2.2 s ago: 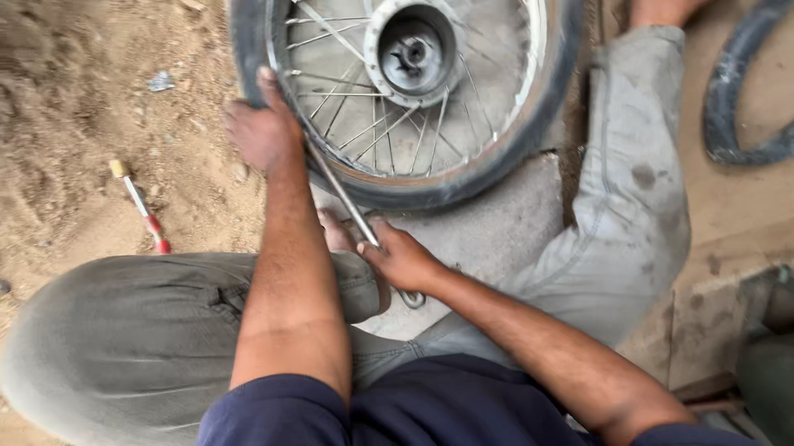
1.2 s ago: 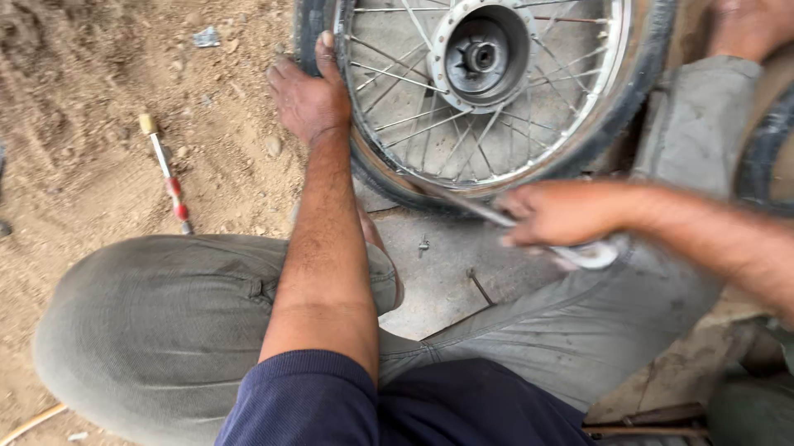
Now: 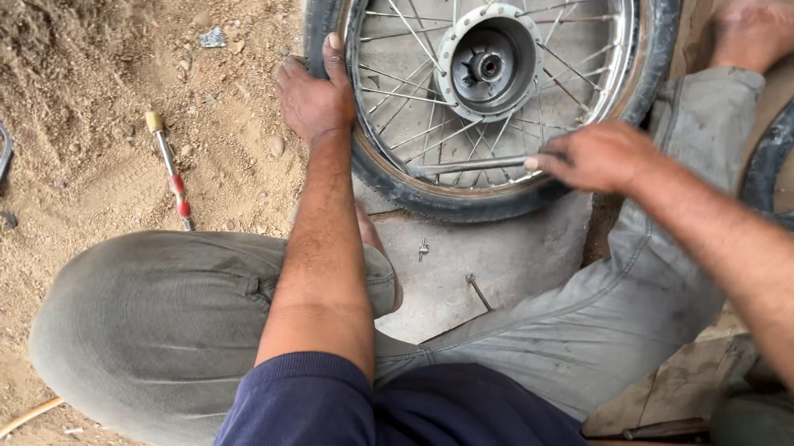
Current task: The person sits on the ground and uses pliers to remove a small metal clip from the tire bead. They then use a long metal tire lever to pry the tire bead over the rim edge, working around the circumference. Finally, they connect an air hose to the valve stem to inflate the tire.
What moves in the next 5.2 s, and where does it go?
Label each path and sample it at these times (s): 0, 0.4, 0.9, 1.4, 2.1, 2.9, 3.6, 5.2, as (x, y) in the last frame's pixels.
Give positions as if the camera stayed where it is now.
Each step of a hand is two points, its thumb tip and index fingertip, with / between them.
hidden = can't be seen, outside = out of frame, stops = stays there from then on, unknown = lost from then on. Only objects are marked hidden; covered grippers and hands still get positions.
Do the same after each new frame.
spoked motorcycle wheel with tire: (489, 69) (488, 64) (486, 58) (465, 63) (473, 66) (477, 72) (473, 69) (454, 79)
long metal tire lever: (502, 162) (491, 144) (434, 250) (364, 192) (453, 157) (408, 218) (375, 199) hidden
left hand: (331, 41)/(286, 60) (333, 36)/(289, 54) (338, 27)/(296, 47) (329, 14)/(292, 40) (334, 0)/(320, 31) (341, 20)/(331, 43) (338, 9)/(315, 35) (312, 24)/(299, 44)
right hand: (527, 169)/(543, 151) (516, 151)/(534, 128) (450, 309)/(448, 289) (362, 245)/(360, 222) (485, 175)/(497, 173) (412, 261)/(406, 253) (376, 272)/(366, 263) unknown

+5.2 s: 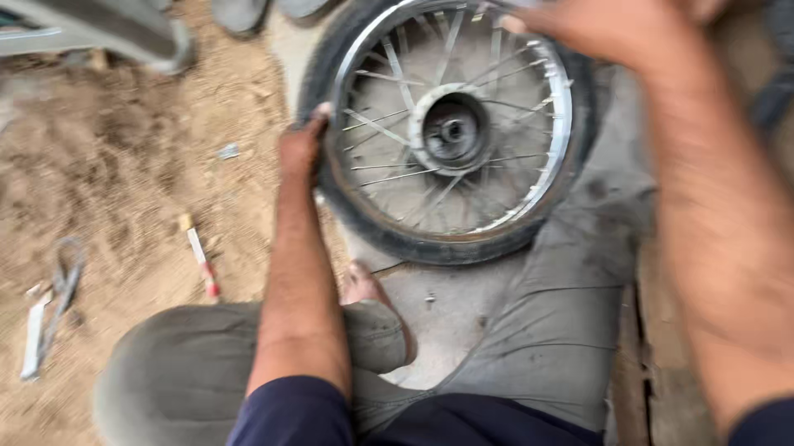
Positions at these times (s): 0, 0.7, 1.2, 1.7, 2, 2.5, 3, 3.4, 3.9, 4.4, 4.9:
spoked motorcycle wheel with tire: (450, 129) (453, 126) (457, 134) (459, 124) (453, 123) (467, 120) (462, 125) (465, 128) (456, 132) (472, 141) (454, 129)
long metal tire lever: hidden (461, 187) (459, 190) (382, 298) (344, 273) (387, 229) (491, 126) (463, 148) (388, 221) (379, 289) (548, 160)
left hand: (322, 109)/(315, 125) (315, 111)/(316, 147) (325, 120)/(331, 143) (335, 114)/(338, 139) (332, 83)/(312, 100) (343, 84)/(339, 101) (331, 88)/(333, 109) (330, 88)/(335, 114) (330, 93)/(329, 117) (350, 102)/(342, 118) (336, 84)/(317, 111)

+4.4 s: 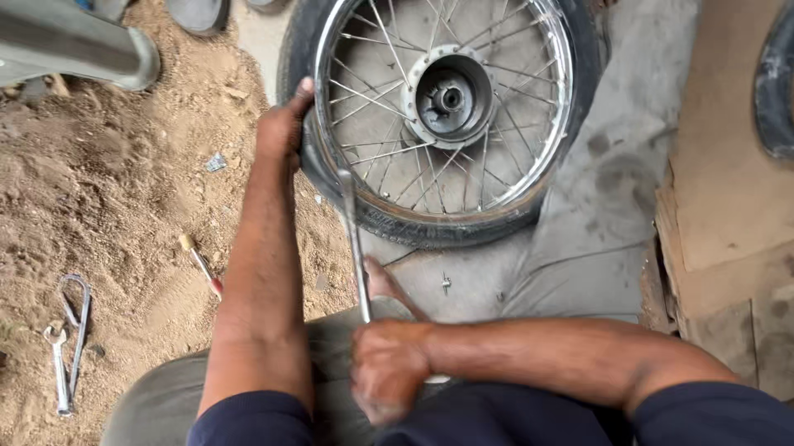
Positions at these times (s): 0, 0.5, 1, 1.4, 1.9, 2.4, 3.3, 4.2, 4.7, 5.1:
spoked motorcycle wheel with tire: (444, 99) (423, 89) (424, 83) (424, 85) (423, 86) (421, 77) (392, 71) (379, 50) (387, 54) (403, 59)
long metal tire lever: (359, 270) (517, 109) (504, 98) (485, 102) (473, 262) (467, 276) (546, 252) (670, 161) (642, 70) (518, 89)
left hand: (306, 75)/(304, 95) (288, 58)/(276, 90) (280, 47)/(267, 89) (286, 49)/(263, 89) (290, 55)/(270, 92) (282, 48)/(264, 81) (276, 144)/(275, 177) (242, 64)/(222, 97) (247, 60)/(232, 87) (256, 54)/(231, 81)
right hand: (344, 397)/(359, 375) outside/(549, 31) outside outside/(501, 6) (466, 349)/(503, 340) (444, 382)/(476, 368) (552, 314)/(565, 281) (710, 199)/(721, 173) outside outside/(551, 9)

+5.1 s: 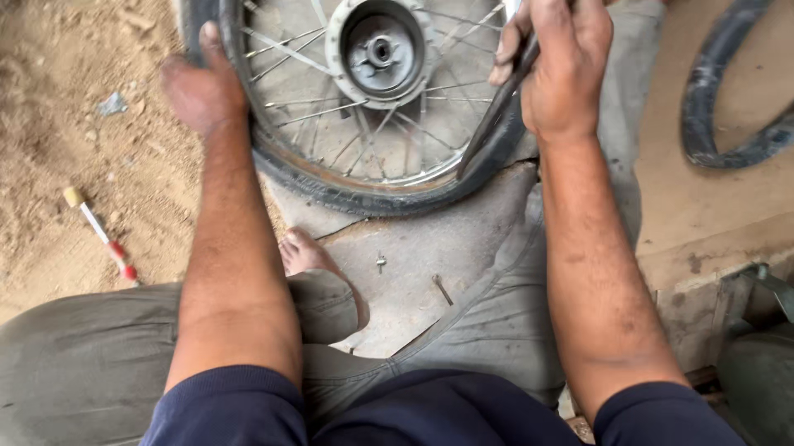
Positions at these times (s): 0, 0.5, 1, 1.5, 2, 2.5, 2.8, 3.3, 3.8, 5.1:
spoked motorcycle wheel with tire: (372, 59) (388, 65) (392, 66) (389, 71) (392, 76) (396, 79) (396, 75) (392, 70) (402, 73) (410, 74)
long metal tire lever: (504, 94) (448, 90) (440, 105) (435, 186) (395, 268) (354, 262) (343, 227) (441, 102) (452, 110) (331, 286)
left hand: (210, 31)/(176, 58) (265, 38)/(179, 47) (268, 39)/(184, 50) (271, 53)/(195, 61) (256, 50)/(199, 62) (275, 53)/(196, 58) (276, 54)/(196, 60) (275, 49)/(198, 57) (279, 45)/(196, 53) (258, 51)/(212, 52)
right hand: outside/(540, 20) outside/(477, 1) outside/(463, 4) (487, 167)/(451, 201) (363, 396)/(379, 368) (292, 353)/(286, 337) (252, 301)/(252, 267) (493, 27)/(471, 60) (519, 8)/(517, 30) outside/(285, 419)

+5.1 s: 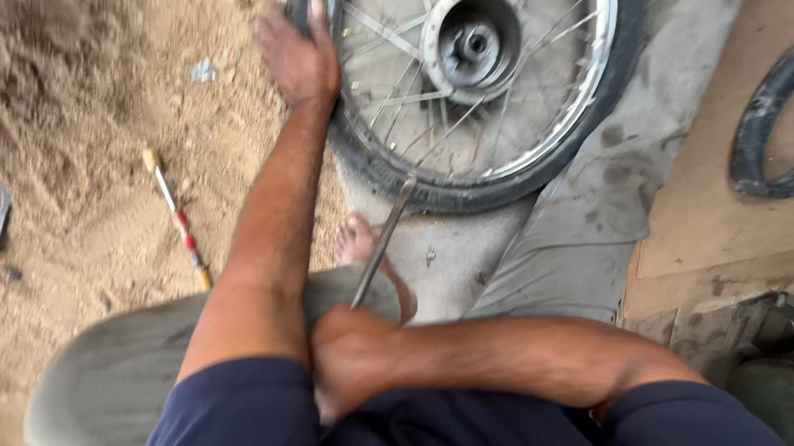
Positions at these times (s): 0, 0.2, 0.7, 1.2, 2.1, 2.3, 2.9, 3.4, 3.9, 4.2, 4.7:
spoked motorcycle wheel with tire: (474, 55) (480, 52) (462, 20) (449, 2) (458, 11) outside (525, 63) (737, 108) outside outside outside
long metal tire lever: (372, 266) (350, 273) (499, 229) (504, 216) (549, 200) (549, 200) (549, 200) (549, 200) hidden hidden hidden
left hand: (320, 13)/(271, 8) (318, 11)/outside (316, 27)/(270, 20) (356, 90)/(357, 81) outside outside outside unknown
right hand: (311, 421)/(320, 390) (296, 440)/(296, 408) (454, 173)/(456, 177) (491, 170)/(495, 170) outside/(635, 5) outside outside (636, 46)/(660, 30) (411, 27)/(414, 1) (425, 25)/outside (415, 30)/outside

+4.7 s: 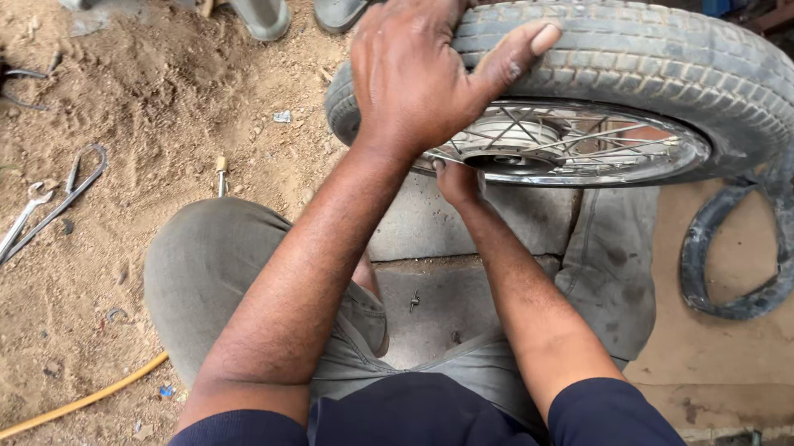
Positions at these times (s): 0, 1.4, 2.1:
spoked motorcycle wheel with tire: (558, 104) (519, 102) (514, 107)
left hand: (544, 38)/(473, 12) (525, 19)/outside (513, 24)/(439, 2)

